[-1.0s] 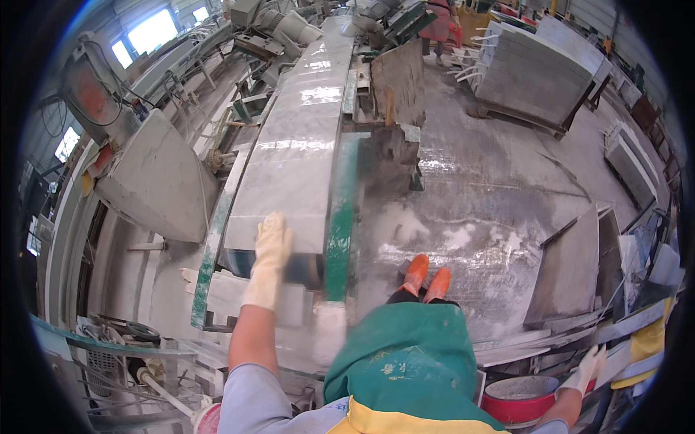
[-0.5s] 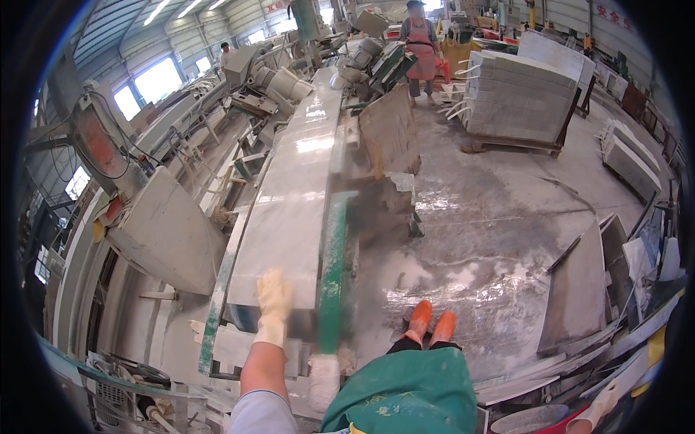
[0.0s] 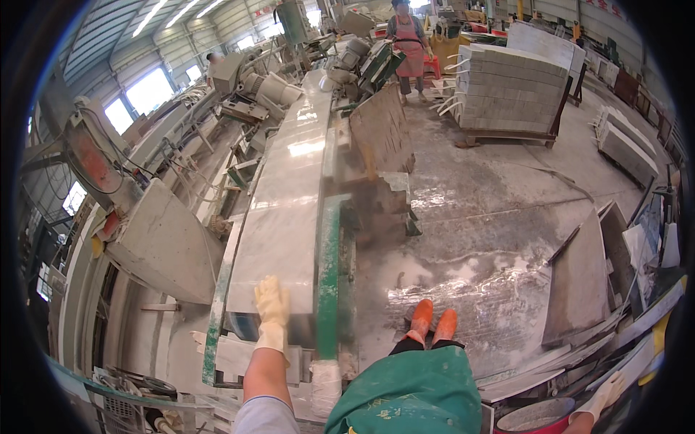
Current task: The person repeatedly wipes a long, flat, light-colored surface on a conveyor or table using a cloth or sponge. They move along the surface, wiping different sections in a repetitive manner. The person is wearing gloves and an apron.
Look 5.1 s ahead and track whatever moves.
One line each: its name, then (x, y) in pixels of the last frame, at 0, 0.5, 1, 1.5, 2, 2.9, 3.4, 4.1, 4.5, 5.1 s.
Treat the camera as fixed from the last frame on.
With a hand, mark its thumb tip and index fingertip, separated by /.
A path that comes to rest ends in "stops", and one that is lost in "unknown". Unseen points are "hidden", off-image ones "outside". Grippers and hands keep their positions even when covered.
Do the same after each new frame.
light gray stone tile: (272, 296) (271, 293) (272, 292) (272, 290) (273, 288) hidden hidden (275, 282) (276, 279) (274, 271)
light gray stone tile: hidden hidden hidden hidden hidden (624, 376) (624, 376) (624, 376) (627, 372) (646, 320)
right hand: (617, 375)/(623, 376) (614, 378)/(621, 376) (613, 380)/(620, 379) (610, 381)/(617, 381) (608, 384)/(615, 384) (602, 389)/(610, 388) (599, 391)/(607, 391) (594, 394)/(604, 393) (594, 392)/(605, 395) (640, 331)/(630, 338)

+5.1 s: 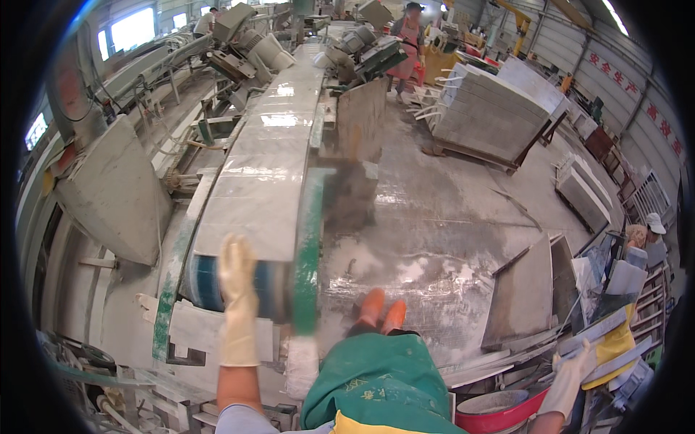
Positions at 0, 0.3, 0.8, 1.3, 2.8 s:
light gray stone tile: (591, 332) (486, 261) (238, 270) (241, 270) (240, 264)
left hand: (240, 247)/(237, 237) (372, 257)/(380, 255) (238, 274)/(234, 267) (246, 273)/(243, 269) (227, 282)/(231, 243)
right hand: (585, 339)/(574, 346) (495, 278)/(492, 264) (319, 292)/(305, 254) (491, 281)/(496, 268) (562, 368)/(569, 368)

